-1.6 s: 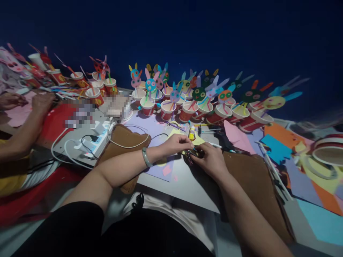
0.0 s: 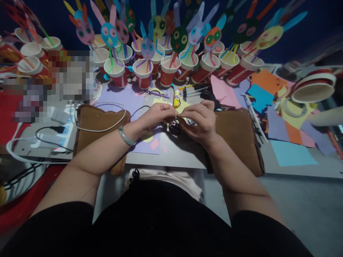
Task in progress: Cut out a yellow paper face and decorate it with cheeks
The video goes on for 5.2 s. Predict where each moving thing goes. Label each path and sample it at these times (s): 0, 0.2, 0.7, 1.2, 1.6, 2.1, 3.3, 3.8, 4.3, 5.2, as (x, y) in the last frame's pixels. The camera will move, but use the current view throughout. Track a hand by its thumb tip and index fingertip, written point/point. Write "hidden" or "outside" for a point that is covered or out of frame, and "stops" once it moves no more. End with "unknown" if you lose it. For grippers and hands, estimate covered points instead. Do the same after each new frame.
left hand: (177, 114)/(173, 118) (177, 114)/(174, 118) (177, 113)/(178, 114) (179, 112)/(176, 116) (181, 111)/(175, 117) (184, 115)/(178, 115) (183, 114)/(175, 116) (181, 115)/(175, 118) (185, 117)/(179, 117) (181, 111)/(173, 115)
right hand: (175, 119)/(177, 116) (176, 118)/(177, 116) (180, 113)/(182, 116) (179, 114)/(182, 118) (179, 113)/(183, 117) (179, 112)/(185, 115) (178, 112)/(181, 114) (179, 111)/(182, 115) (181, 109)/(184, 114) (182, 107)/(184, 114)

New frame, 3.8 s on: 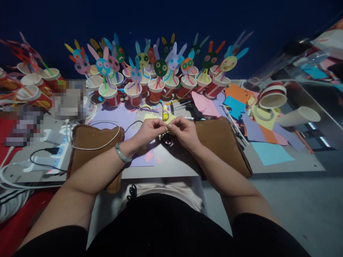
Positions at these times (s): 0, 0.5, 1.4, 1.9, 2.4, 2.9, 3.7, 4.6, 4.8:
right hand: (166, 125)/(169, 127) (168, 123)/(171, 127) (168, 121)/(171, 126) (167, 124)/(170, 127) (167, 124)/(171, 127) (165, 124)/(169, 127) (171, 119)/(170, 126) (166, 123)/(170, 127) (166, 123)/(170, 127)

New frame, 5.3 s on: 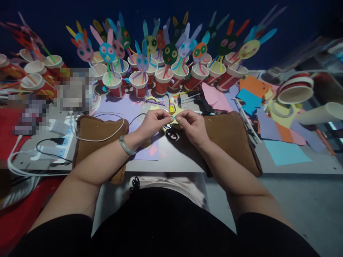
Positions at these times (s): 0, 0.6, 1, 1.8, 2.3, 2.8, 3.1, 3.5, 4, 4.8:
left hand: (176, 118)/(169, 122) (175, 121)/(172, 123) (174, 121)/(170, 123) (176, 117)/(169, 121) (172, 119)/(171, 121) (174, 119)/(168, 123) (173, 119)/(168, 122) (167, 111)/(164, 114) (141, 128)/(141, 127) (137, 132)/(138, 128)
right hand: (174, 116)/(177, 120) (173, 118)/(177, 122) (172, 118)/(177, 122) (173, 116)/(176, 120) (173, 116)/(176, 120) (174, 116)/(176, 120) (172, 117)/(175, 120) (171, 115)/(176, 118) (168, 160)/(170, 161) (170, 161)/(171, 162)

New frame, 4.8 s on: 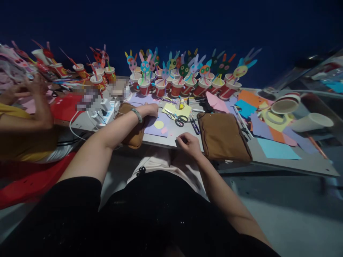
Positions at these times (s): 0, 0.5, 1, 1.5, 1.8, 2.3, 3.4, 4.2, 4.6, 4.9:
black-handled scissors: (177, 119) (177, 119) (177, 119) (177, 119) (177, 119) (177, 119) (177, 119) (184, 124) (184, 115) (199, 113)
small yellow paper circle: (159, 124) (159, 124) (159, 124) (159, 124) (159, 124) (159, 124) (159, 124) (161, 125) (161, 126) (170, 122)
left hand: (156, 118)/(157, 116) (155, 118)/(154, 115) (154, 113)/(155, 113) (152, 115)/(155, 116) (151, 117)/(155, 119) (152, 118)/(152, 120) (156, 124)/(154, 128) (159, 123)/(159, 122) (160, 124)/(158, 123) (167, 124)/(170, 120)
right hand: (178, 138)/(178, 141) (178, 138)/(178, 140) (177, 139)/(177, 141) (177, 139)/(177, 142) (177, 140)/(177, 142) (177, 140)/(177, 142) (180, 122)/(183, 121) (188, 127)/(190, 126) (189, 118)/(190, 117) (202, 116)/(204, 116)

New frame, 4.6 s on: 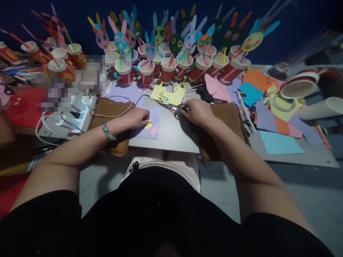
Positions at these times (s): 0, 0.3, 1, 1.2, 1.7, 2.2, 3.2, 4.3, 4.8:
black-handled scissors: (176, 109) (195, 105) (196, 104) (196, 103) (192, 107) (189, 108) (189, 106) hidden hidden
small yellow paper circle: (148, 125) (159, 120) (172, 122) stops
left hand: (147, 122)/(145, 122) (156, 123)/(159, 117) (170, 137)/(168, 126) (173, 146)/(171, 127) (164, 130)/(164, 132) (165, 130)/(166, 131) stops
right hand: (183, 111)/(185, 109) (199, 109)/(201, 107) (203, 109)/(205, 107) (204, 111)/(205, 108) (199, 114)/(201, 112) (194, 114)/(197, 114) (202, 106)/(202, 107) (176, 93)/(176, 92) (182, 89)/(183, 91)

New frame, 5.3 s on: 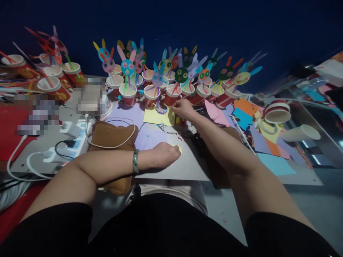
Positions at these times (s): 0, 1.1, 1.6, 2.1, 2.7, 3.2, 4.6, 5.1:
yellow glue stick: hidden (200, 113) (187, 131) (189, 128) (189, 128) (190, 139) (185, 141) (185, 140)
right hand: (172, 107)/(172, 111) (196, 111)/(193, 114) (189, 132)/(186, 135) (193, 129)/(186, 128) (191, 131)/(189, 129) (184, 142)/(185, 139) (179, 145)/(180, 141) (179, 144)/(180, 139)

